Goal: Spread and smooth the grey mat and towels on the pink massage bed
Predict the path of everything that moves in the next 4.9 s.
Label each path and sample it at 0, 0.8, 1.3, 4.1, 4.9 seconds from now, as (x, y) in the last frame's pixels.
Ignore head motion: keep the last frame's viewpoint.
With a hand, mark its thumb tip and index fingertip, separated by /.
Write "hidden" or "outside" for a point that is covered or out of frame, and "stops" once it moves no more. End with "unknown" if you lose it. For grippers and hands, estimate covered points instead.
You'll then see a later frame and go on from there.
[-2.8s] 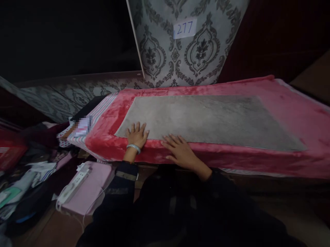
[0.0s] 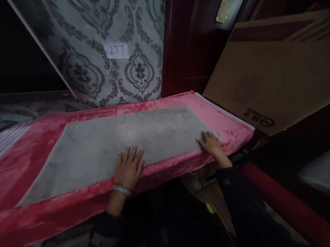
left hand: (142, 161)/(143, 151) (149, 154)/(148, 147) (163, 161)/(158, 147) (107, 164)/(104, 155) (80, 166)/(70, 158)
right hand: (197, 137)/(201, 131) (189, 134)/(192, 128) (190, 134)/(192, 128) unknown

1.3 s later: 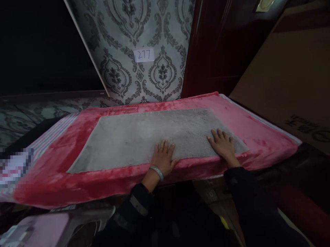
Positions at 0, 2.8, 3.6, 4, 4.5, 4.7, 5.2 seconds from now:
left hand: (177, 159)/(173, 145) (127, 153)/(125, 145) (107, 151)/(101, 143) (133, 144)/(129, 135) (142, 147)/(140, 137) stops

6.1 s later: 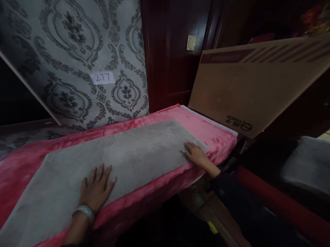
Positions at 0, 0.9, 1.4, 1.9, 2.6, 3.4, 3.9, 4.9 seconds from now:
right hand: (181, 150)/(184, 143) (187, 144)/(191, 138) (183, 140)/(185, 133) (161, 130)/(164, 124) (174, 132)/(179, 128) (141, 139)/(141, 133) (145, 149)/(140, 143) (161, 127)/(162, 123)

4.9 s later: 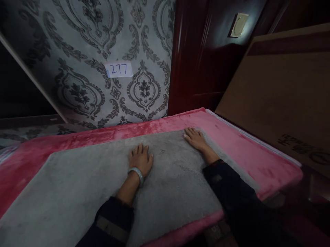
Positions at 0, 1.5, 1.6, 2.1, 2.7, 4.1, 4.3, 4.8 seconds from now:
left hand: (150, 155)/(147, 147) (150, 155)/(147, 147) (150, 155)/(148, 147) (134, 147)/(134, 142) (125, 147)/(124, 143) (116, 147)/(116, 142) (115, 148)/(114, 142) (113, 147)/(114, 142)
right hand: (182, 136)/(183, 129) (183, 137)/(184, 131) (180, 139)/(180, 132) (162, 159)/(157, 146) (141, 161)/(140, 148) (133, 157)/(132, 146) (130, 164)/(124, 155) (130, 175)/(124, 164)

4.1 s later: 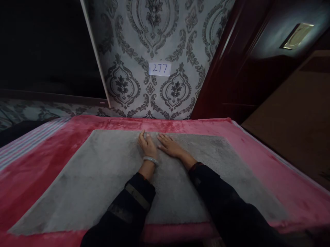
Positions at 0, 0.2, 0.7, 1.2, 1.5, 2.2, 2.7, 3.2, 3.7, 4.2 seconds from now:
left hand: (145, 135)/(145, 131) (145, 135)/(144, 130) (143, 134)/(143, 130) (119, 136)/(118, 131) (94, 141)/(97, 138) (68, 147)/(72, 146) (68, 149)/(71, 146) (64, 144)/(74, 138) (101, 160)/(101, 150) (118, 177)/(119, 159)
right hand: (156, 147)/(155, 138) (154, 152)/(149, 143) (153, 162)/(148, 152) (154, 163)/(149, 151) (153, 148)/(155, 139) (137, 143)/(141, 134) (119, 147)/(122, 138) (106, 183)/(104, 167) (112, 201)/(108, 183) (157, 180)/(154, 162)

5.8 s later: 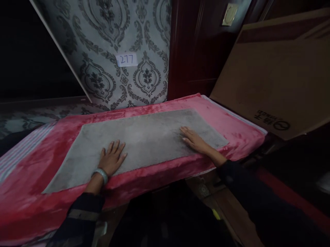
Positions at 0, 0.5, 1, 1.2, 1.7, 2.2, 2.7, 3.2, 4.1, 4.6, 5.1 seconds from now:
right hand: (181, 139)/(177, 129) (177, 151)/(170, 142) (189, 147)/(184, 138) (191, 155)/(184, 145) (210, 145)/(206, 137) (199, 146)/(195, 141) (174, 142)/(172, 139) (173, 137)/(171, 137) (172, 136)/(170, 136) (171, 133)/(169, 133) (176, 141)/(174, 142)

